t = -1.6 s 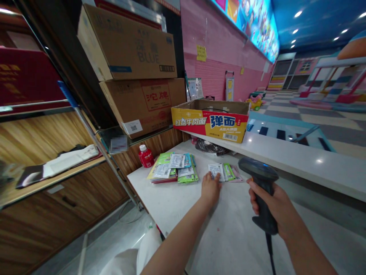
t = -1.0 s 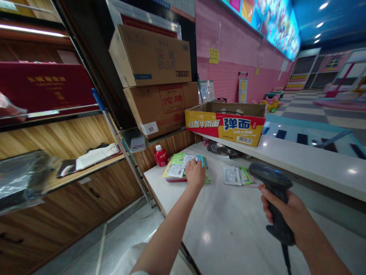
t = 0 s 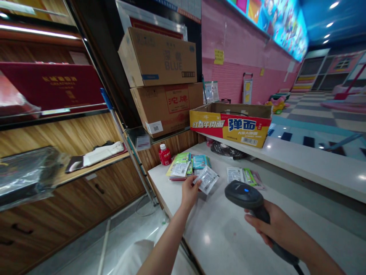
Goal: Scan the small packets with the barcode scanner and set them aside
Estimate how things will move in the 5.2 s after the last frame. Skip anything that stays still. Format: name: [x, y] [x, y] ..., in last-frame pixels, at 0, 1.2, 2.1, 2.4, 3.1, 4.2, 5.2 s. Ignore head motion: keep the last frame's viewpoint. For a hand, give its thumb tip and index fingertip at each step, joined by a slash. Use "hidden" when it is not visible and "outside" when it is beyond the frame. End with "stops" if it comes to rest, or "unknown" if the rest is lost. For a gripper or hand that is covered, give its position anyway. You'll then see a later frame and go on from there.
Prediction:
black barcode scanner: [252, 205] [294, 189] [281, 193] [275, 192] [258, 194] [241, 200] [272, 189]
silver packet: [207, 180] [244, 172] stops
green packet: [182, 158] [182, 158] [182, 158] [181, 157] [195, 158] [204, 174] [233, 170]
left hand: [202, 180]/[201, 179] [241, 178]/[236, 175] [196, 162]/[196, 163] [182, 160]/[174, 161] [197, 167]/[194, 165] [206, 184]/[202, 183] [231, 177]/[228, 174]
right hand: [243, 215]/[247, 214] [274, 184]/[277, 188] [262, 188]/[268, 194] [258, 190]/[265, 199] [244, 197]/[248, 199] [230, 204]/[236, 206] [256, 185]/[262, 192]

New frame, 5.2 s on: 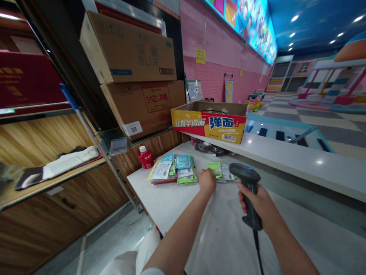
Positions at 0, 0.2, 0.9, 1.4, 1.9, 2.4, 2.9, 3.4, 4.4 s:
black barcode scanner: [248, 185] [248, 185] [242, 192] [232, 194] [224, 199] [214, 209] [223, 197] [253, 185] [246, 188]
silver packet: [162, 170] [162, 170] [162, 170] [159, 172] [173, 176] [179, 185] [187, 185] [215, 172] [223, 173]
left hand: [214, 176]/[211, 173] [216, 178]/[214, 173] [206, 176]/[206, 168] [163, 176]/[154, 178] [174, 177]/[171, 174] [178, 185]/[176, 182] [186, 185]/[183, 181] [212, 174]/[208, 173] [193, 167]/[195, 166]
right hand: [234, 183]/[240, 188] [234, 183]/[239, 189] [228, 190]/[234, 192] [220, 196]/[226, 203] [213, 205]/[218, 204] [208, 221]/[212, 218] [214, 204]/[218, 205] [238, 183]/[243, 188] [232, 186]/[238, 191]

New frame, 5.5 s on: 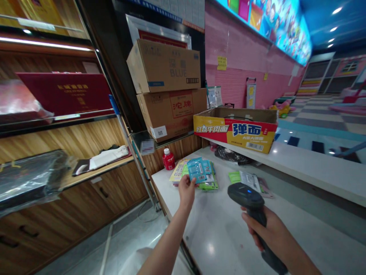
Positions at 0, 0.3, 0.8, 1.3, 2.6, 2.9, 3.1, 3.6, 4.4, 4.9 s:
black barcode scanner: [252, 206] [244, 211] [244, 211] [291, 201] [292, 197] [286, 200] [282, 202] [275, 202] [249, 211] [247, 212]
blue packet: [196, 170] [199, 177] [199, 179] [228, 183] [250, 178] [248, 181] stops
green packet: [185, 171] [185, 171] [185, 171] [185, 171] [185, 171] [185, 171] [185, 171] [187, 170] [203, 180] [203, 181]
left hand: [197, 177]/[194, 178] [199, 185]/[197, 186] [199, 186]/[197, 186] [227, 187]/[221, 184] [243, 184]/[245, 183] [234, 180]/[234, 173] [209, 171]/[209, 166] [189, 174]/[181, 172] [201, 184]/[199, 184] [201, 184]/[199, 183]
right hand: [241, 212]/[244, 212] [234, 219]/[238, 221] [235, 218]/[239, 219] [271, 195]/[275, 200] [273, 192]/[277, 198] [268, 195]/[272, 201] [264, 198]/[269, 204] [259, 200]/[262, 206] [239, 218]/[244, 220] [237, 217]/[243, 220]

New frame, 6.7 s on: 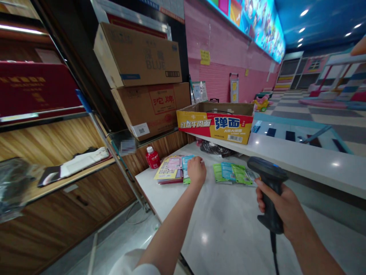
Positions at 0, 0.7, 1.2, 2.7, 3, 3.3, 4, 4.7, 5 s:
black barcode scanner: [271, 183] [261, 186] [227, 202] [271, 187] [277, 183] [279, 183] [274, 183] [258, 187] [231, 198]
blue packet: [187, 161] [188, 162] [180, 177] [221, 173] [234, 168] [236, 172] [239, 176] stops
pink packet: hidden hidden [190, 162] [190, 162] [190, 162] [190, 162] [190, 162] [193, 159] [186, 173]
left hand: [203, 163]/[203, 162] [187, 164]/[186, 164] [181, 183]/[179, 184] [218, 175]/[215, 175] [234, 170]/[231, 169] [233, 175]/[231, 173] [205, 164]/[206, 164] [192, 165]/[188, 160] [190, 182]/[184, 177]
right hand: [253, 180]/[258, 186] [244, 184]/[251, 190] [219, 210]/[223, 209] [253, 183]/[258, 186] [259, 179]/[264, 184] [260, 179]/[265, 183] [256, 181]/[261, 185] [242, 187]/[248, 191] [222, 203]/[226, 203]

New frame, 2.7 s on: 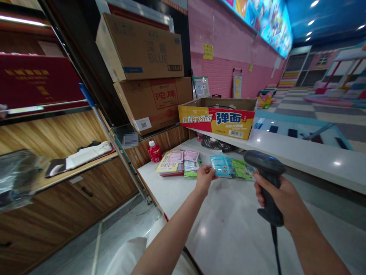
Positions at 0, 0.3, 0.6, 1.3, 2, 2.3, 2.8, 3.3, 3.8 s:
black barcode scanner: [268, 178] [275, 175] [276, 174] [271, 175] [256, 179] [230, 189] [227, 192] [224, 193] [228, 190]
blue packet: [220, 166] [233, 161] [236, 166] [239, 169] stops
pink packet: [191, 156] [191, 156] [191, 156] [191, 156] [194, 152] [187, 166] [184, 169] [187, 169] [188, 169]
left hand: [218, 169]/[215, 168] [233, 164]/[230, 163] [232, 169]/[230, 167] [205, 158]/[206, 158] [193, 158]/[189, 154] [190, 175]/[185, 170] [187, 177]/[182, 172] [190, 178]/[184, 173] [192, 178]/[187, 173]
right hand: [251, 174]/[256, 178] [257, 171]/[262, 176] [258, 171]/[262, 175] [254, 172]/[259, 177] [240, 178]/[246, 183] [221, 193]/[224, 194] [217, 198]/[223, 201] [216, 200]/[221, 203] [218, 195]/[223, 196]

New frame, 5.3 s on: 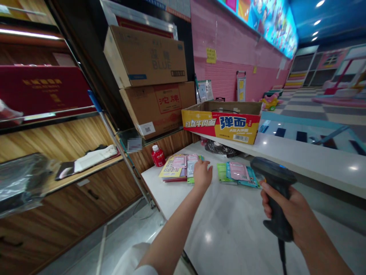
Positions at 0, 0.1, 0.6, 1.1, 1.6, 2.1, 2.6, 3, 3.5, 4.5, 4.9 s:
black barcode scanner: [277, 187] [272, 187] [255, 191] [234, 199] [228, 204] [233, 200] [278, 187] [275, 186] [272, 187] [260, 191] [255, 191]
pink packet: [178, 161] [178, 161] [177, 161] [186, 178] [186, 178] [188, 178] [219, 167] [225, 168] [227, 168] [223, 170] [223, 170]
left hand: [210, 167]/[210, 164] [194, 163]/[192, 160] [179, 166]/[175, 163] [190, 184]/[188, 183] [189, 187]/[188, 185] [191, 187]/[189, 185] [219, 173]/[217, 170] [222, 173]/[221, 174] [225, 176]/[221, 172] [195, 170]/[187, 167] [192, 169]/[190, 168]
right hand: [258, 183]/[263, 189] [254, 184]/[259, 190] [239, 191]/[246, 197] [222, 204]/[227, 204] [218, 210]/[224, 213] [223, 204]/[229, 208] [259, 183]/[265, 188] [256, 182]/[262, 189] [253, 183]/[259, 189] [243, 189]/[250, 196] [239, 192]/[244, 196]

